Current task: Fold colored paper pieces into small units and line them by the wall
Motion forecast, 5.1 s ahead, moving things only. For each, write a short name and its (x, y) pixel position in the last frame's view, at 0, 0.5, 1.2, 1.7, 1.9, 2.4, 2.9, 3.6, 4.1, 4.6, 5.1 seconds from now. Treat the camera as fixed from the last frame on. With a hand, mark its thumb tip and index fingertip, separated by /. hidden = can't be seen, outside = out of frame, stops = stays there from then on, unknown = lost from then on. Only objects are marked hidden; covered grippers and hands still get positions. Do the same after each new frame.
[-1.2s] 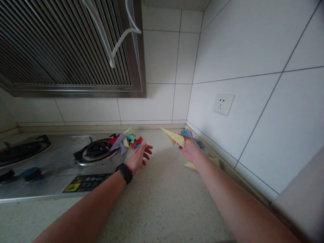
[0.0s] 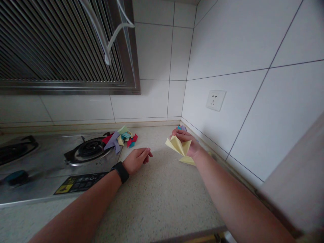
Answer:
yellow paper airplane: (179, 146) (183, 144) (195, 151) (194, 153) (194, 153) (195, 156) (195, 159) (194, 161) stops
left hand: (151, 149)/(153, 158) (152, 153)/(153, 162) (154, 158)/(153, 165) (154, 159)/(153, 166) stops
right hand: (176, 135)/(174, 136) (190, 134)/(187, 136) (200, 140)/(197, 141) (199, 146)/(197, 143) (199, 146)/(198, 144) (202, 152)/(200, 148) (198, 156)/(194, 152) (197, 158)/(192, 158) stops

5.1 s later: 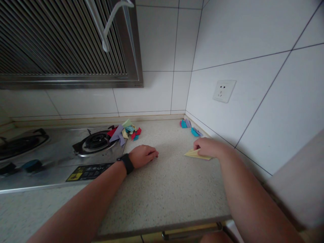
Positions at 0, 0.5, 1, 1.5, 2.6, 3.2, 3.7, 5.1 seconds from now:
yellow paper airplane: (196, 155) (207, 148) stops
small purple folded paper boat: (122, 140) (122, 140) hidden hidden (160, 140) (164, 148) stops
left hand: (158, 153)/(157, 159) (158, 153)/(157, 158) (137, 138)/(136, 137) (125, 142)/(121, 143) (152, 144)/(153, 143) (160, 151)/(161, 142) (161, 150)/(163, 150) (160, 149)/(164, 149)
right hand: (202, 153)/(197, 153) (184, 146)/(183, 146) (173, 154)/(172, 156) (175, 153)/(174, 155) (172, 151)/(168, 142) (166, 150)/(164, 148) (166, 151)/(165, 149) (167, 149)/(167, 147)

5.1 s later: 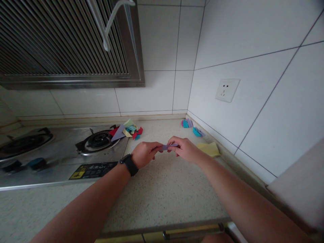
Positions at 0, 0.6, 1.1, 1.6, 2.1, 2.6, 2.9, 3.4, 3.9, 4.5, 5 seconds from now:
left hand: (161, 149)/(165, 149) (161, 148)/(165, 148) (164, 150)/(165, 150) (164, 147)/(163, 149) (165, 150)/(163, 152) (166, 151)/(162, 156) (165, 153)/(163, 159) (166, 155)/(162, 161) (166, 156)/(164, 161) (165, 152)/(162, 157) (163, 151)/(163, 147)
right hand: (169, 148)/(168, 147) (170, 147)/(169, 148) (168, 147)/(168, 148) (166, 151)/(167, 151) (166, 150)/(166, 149) (166, 150)/(167, 153) (166, 153)/(166, 155) (167, 149)/(168, 152) (165, 149)/(168, 156) (165, 152)/(166, 152) (170, 149)/(168, 149)

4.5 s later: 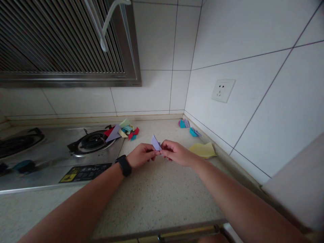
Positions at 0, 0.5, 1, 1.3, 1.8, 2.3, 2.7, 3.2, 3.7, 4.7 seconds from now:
small purple folded paper boat: (156, 144) (157, 148) (160, 147) (160, 148) (163, 148) (159, 148) (161, 146) (162, 146) (163, 146) (162, 141)
left hand: (160, 153)/(158, 158) (159, 151)/(159, 147) (160, 151)/(159, 149) (159, 150)/(160, 149) (159, 149)/(162, 147) (160, 150)/(160, 149) (159, 150)/(159, 151) (158, 148)/(162, 148) (158, 148)/(163, 144) (154, 144)/(157, 141)
right hand: (161, 152)/(162, 153) (165, 149)/(164, 150) (163, 150)/(162, 151) (163, 150)/(162, 151) (164, 149)/(163, 151) (164, 149)/(164, 152) (163, 150)/(163, 149) (164, 149)/(166, 150) (165, 147)/(167, 149) (170, 143)/(168, 142)

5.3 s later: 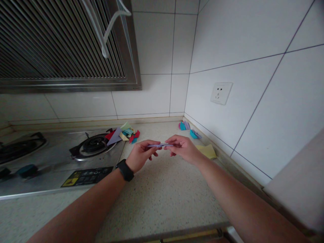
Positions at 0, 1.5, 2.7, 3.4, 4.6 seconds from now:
left hand: (158, 148)/(160, 144) (156, 147)/(161, 144) (152, 143)/(154, 143) (154, 143)/(156, 143) (161, 149)/(159, 153)
right hand: (167, 149)/(165, 144) (168, 145)/(162, 143) (172, 145)/(170, 146) (169, 148)/(166, 146) (163, 152)/(163, 154)

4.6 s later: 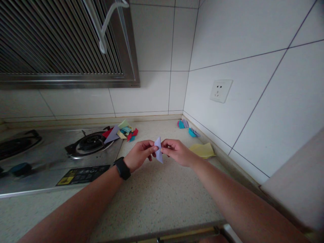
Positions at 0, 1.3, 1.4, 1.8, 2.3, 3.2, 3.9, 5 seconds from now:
small purple folded paper boat: (158, 149) (159, 149) (160, 149) (159, 147) (153, 139) (180, 131) (189, 134) (190, 136)
left hand: (159, 148)/(157, 151) (160, 152)/(158, 154) (160, 152)/(158, 154) (159, 150)/(157, 153) (153, 141)/(150, 144) (156, 151)/(156, 153) (158, 159)/(159, 162) (158, 161)/(158, 163)
right hand: (161, 150)/(161, 152) (161, 148)/(160, 150) (161, 149)/(160, 151) (161, 146)/(161, 148) (162, 150)/(160, 145) (182, 141)/(179, 137) (190, 139)/(190, 138) (188, 140)/(192, 140)

